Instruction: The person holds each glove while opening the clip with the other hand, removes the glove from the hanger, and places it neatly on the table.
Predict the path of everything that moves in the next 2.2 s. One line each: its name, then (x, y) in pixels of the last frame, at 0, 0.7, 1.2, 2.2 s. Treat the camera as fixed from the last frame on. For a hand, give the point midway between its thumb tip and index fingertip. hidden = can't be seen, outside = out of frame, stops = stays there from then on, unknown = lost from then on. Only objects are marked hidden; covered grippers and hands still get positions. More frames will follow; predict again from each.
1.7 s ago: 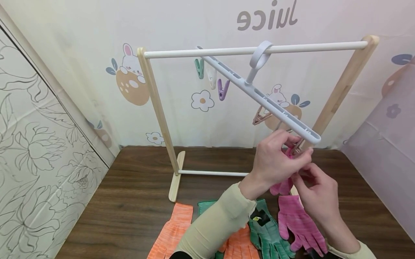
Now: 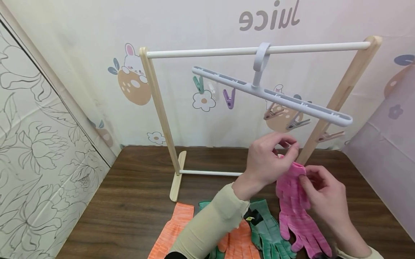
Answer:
pink knit glove: (292, 189) (313, 203) (326, 218) hidden
left hand: (305, 144) (292, 149) (266, 162) unknown
right hand: (309, 174) (326, 182) (337, 195) unknown

